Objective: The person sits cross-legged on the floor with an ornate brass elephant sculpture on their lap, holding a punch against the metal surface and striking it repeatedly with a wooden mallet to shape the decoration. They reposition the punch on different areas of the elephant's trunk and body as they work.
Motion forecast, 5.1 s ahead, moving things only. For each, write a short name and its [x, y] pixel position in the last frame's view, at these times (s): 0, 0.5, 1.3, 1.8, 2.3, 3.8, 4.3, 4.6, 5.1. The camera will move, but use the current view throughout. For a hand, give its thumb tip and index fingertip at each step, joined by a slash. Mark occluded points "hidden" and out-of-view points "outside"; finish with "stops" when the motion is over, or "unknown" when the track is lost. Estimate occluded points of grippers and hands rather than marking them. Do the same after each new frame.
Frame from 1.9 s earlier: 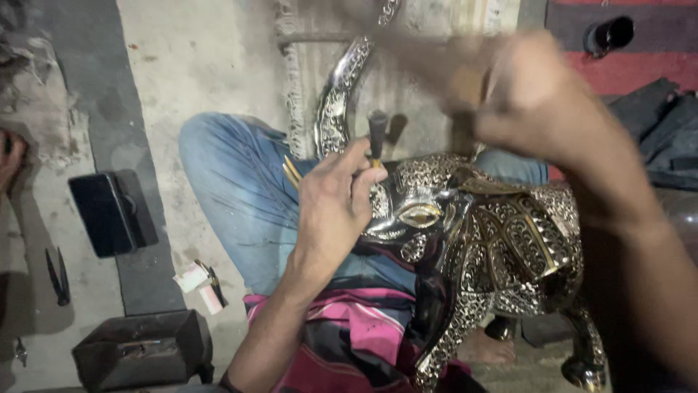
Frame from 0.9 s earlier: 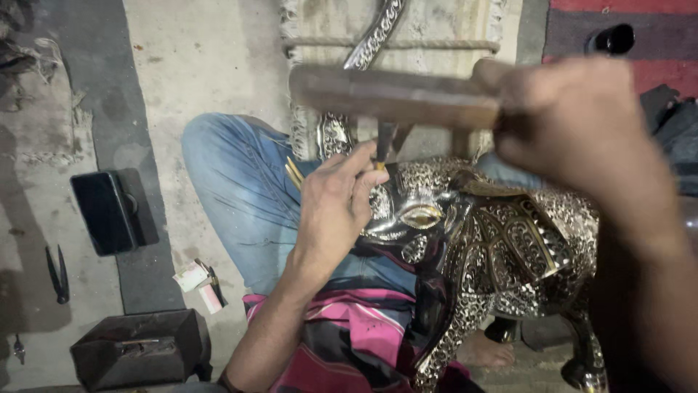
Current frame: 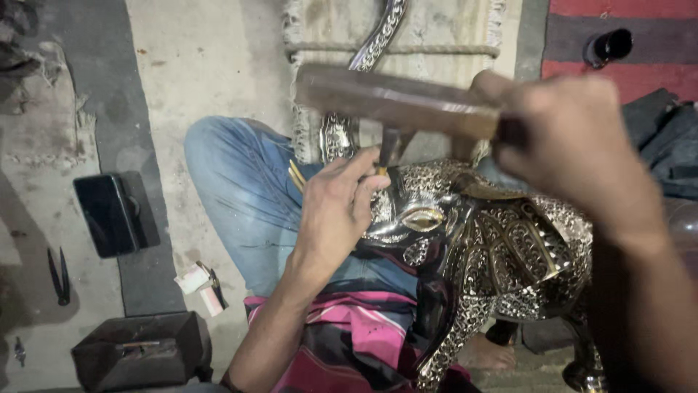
wooden mallet: [417, 105] [428, 99] [438, 119] [549, 73] [423, 101] [438, 128] [454, 131] [472, 119] [404, 110]
dark metal punch with yellow band: [387, 151] [388, 146] [384, 152] [383, 165] [383, 163] [373, 167] [386, 163] [370, 174] [370, 176]
left hand: [381, 177]/[379, 150] [379, 173]/[378, 148] [374, 178]/[374, 152] [380, 188]/[373, 167] [373, 189]/[373, 167] [370, 189]/[375, 159] [376, 186]/[375, 162] [367, 195]/[361, 179] [369, 196]/[361, 183]
right hand: [502, 119]/[482, 110] [517, 122]/[487, 92] [530, 167]/[503, 128] [497, 148]/[510, 118] [507, 161]/[494, 132] [515, 161]/[501, 115] [527, 180]/[506, 123] [503, 154]/[517, 111] [488, 157]/[484, 144]

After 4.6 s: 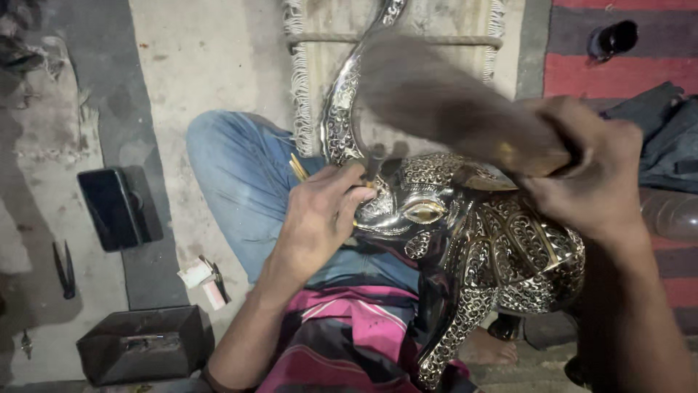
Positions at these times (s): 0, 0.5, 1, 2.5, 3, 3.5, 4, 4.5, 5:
wooden mallet: [474, 112] [406, 104] [390, 146] [410, 153] [478, 97] [483, 89] [480, 90] [417, 167] [425, 149]
dark metal punch with yellow band: [372, 168] [372, 171] [362, 182] [365, 188] [374, 178] [374, 179] [377, 177] [372, 178] [368, 180]
left hand: [369, 190]/[363, 174] [371, 190]/[363, 177] [361, 200]/[366, 184] [363, 202]/[363, 188] [355, 202]/[368, 178] [361, 202]/[370, 178] [360, 203]/[368, 182] [353, 201]/[363, 181] [357, 201]/[361, 181]
right hand: [505, 148]/[520, 105] [490, 151]/[487, 138] [493, 165]/[489, 139] [518, 177]/[491, 138] [521, 173]/[511, 143] [498, 148]/[508, 137] [518, 164]/[520, 107] [530, 186]/[491, 132] [528, 175]/[487, 121]

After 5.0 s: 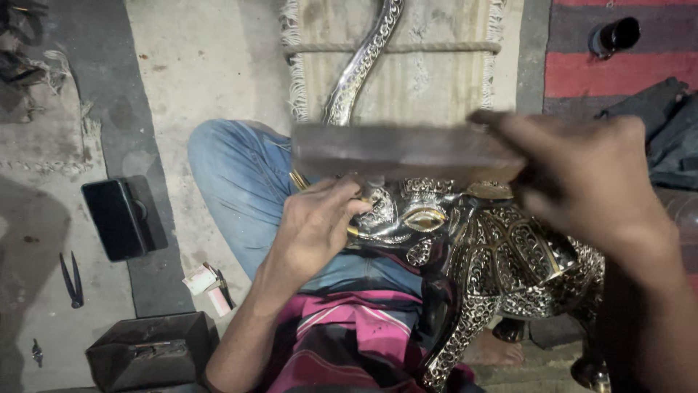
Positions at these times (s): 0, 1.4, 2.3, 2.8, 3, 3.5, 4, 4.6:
wooden mallet: [425, 153] [445, 151] [427, 155] [442, 102] [444, 102] [411, 142] [416, 123] [408, 143]
left hand: [358, 207]/[361, 187] [363, 202]/[354, 188] [360, 202]/[351, 192] [358, 202]/[361, 177] [363, 201]/[361, 181] [363, 198]/[353, 190] [356, 200]/[359, 180] [358, 198]/[355, 168]
right hand: [530, 176]/[487, 123] [516, 178]/[512, 125] [523, 187]/[509, 144] [502, 170]/[507, 135] [503, 177]/[497, 120] [513, 173]/[479, 122] [498, 164]/[455, 117] [503, 163]/[462, 96]

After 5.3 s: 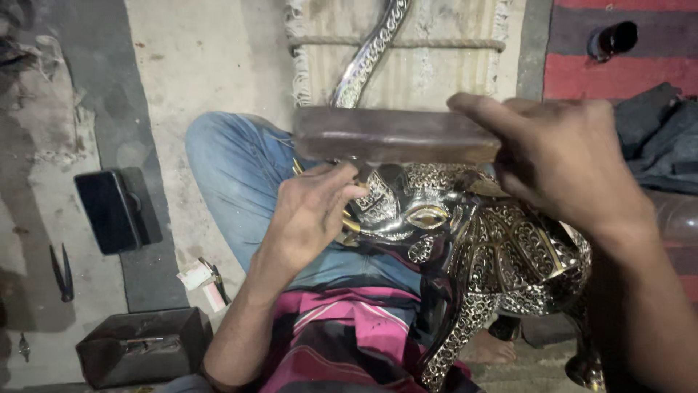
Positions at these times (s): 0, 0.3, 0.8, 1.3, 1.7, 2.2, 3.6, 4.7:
wooden mallet: [414, 136] [409, 147] [480, 63] [451, 91] [455, 88] [467, 83] [461, 87] [506, 108]
dark metal punch with yellow band: [363, 174] [362, 177] [394, 133] [398, 128] [401, 123] [402, 121] [401, 124] [236, 269]
left hand: [359, 191]/[358, 157] [354, 195]/[357, 169] [389, 163]/[383, 130] [384, 157]/[388, 126] [388, 157]/[393, 125] [377, 154]/[391, 124] [387, 156]/[387, 130] [243, 293]/[221, 279]
right hand: [507, 161]/[460, 104] [491, 171]/[451, 108] [466, 142]/[484, 113] [492, 143]/[486, 104] [509, 138]/[491, 93] [508, 133]/[496, 84] [516, 140]/[502, 87] [536, 207]/[547, 145]

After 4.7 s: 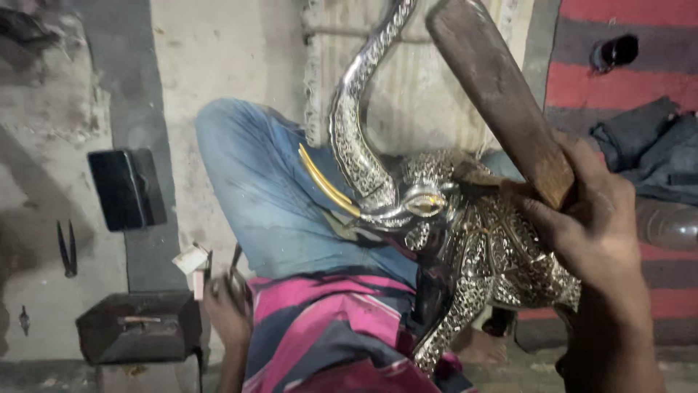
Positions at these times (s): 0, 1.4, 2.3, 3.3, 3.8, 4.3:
wooden mallet: [507, 109] [501, 103] [482, 62] [374, 79] [390, 84] [403, 91]
dark metal punch with yellow band: [236, 259] hidden [217, 247] stops
dark metal punch with yellow band: [208, 265] [222, 180] [362, 128] [367, 125] [374, 130] [377, 123]
left hand: [241, 282]/[221, 267] [261, 197]/[239, 176] [372, 157]/[351, 136] [372, 161]/[359, 137] [369, 163]/[366, 136] [375, 161]/[369, 134]
right hand: [532, 206]/[545, 147] [516, 192]/[531, 144] [465, 131]/[471, 83] [466, 106]/[424, 56] [475, 131]/[440, 62] [482, 118]/[465, 80]

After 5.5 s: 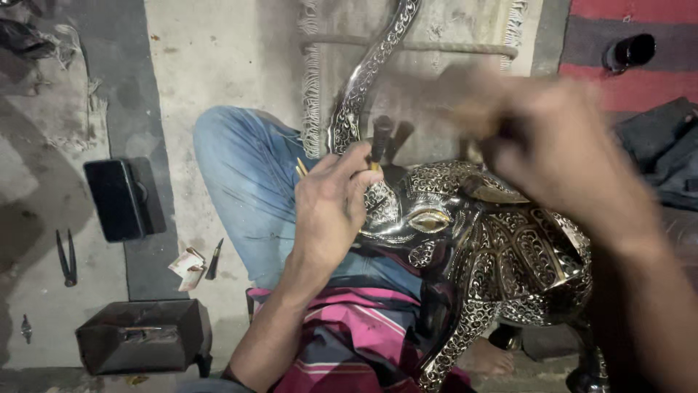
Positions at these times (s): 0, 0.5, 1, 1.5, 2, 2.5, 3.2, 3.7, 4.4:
wooden mallet: [436, 100] [425, 103] [471, 81] [432, 95] [428, 86] [418, 112] [449, 110] [436, 112] [429, 121]
dark metal punch with yellow band: [380, 142] [378, 143] [375, 151] [376, 151] [378, 153] [378, 154] [383, 156] stops
right hand: [494, 132]/[492, 121] [511, 142]/[466, 90] [501, 139]/[502, 88] [498, 123]/[507, 106] [502, 121]/[496, 88] [500, 162]/[500, 128] [521, 163]/[522, 141] [532, 156]/[537, 135] [525, 168]/[523, 135]

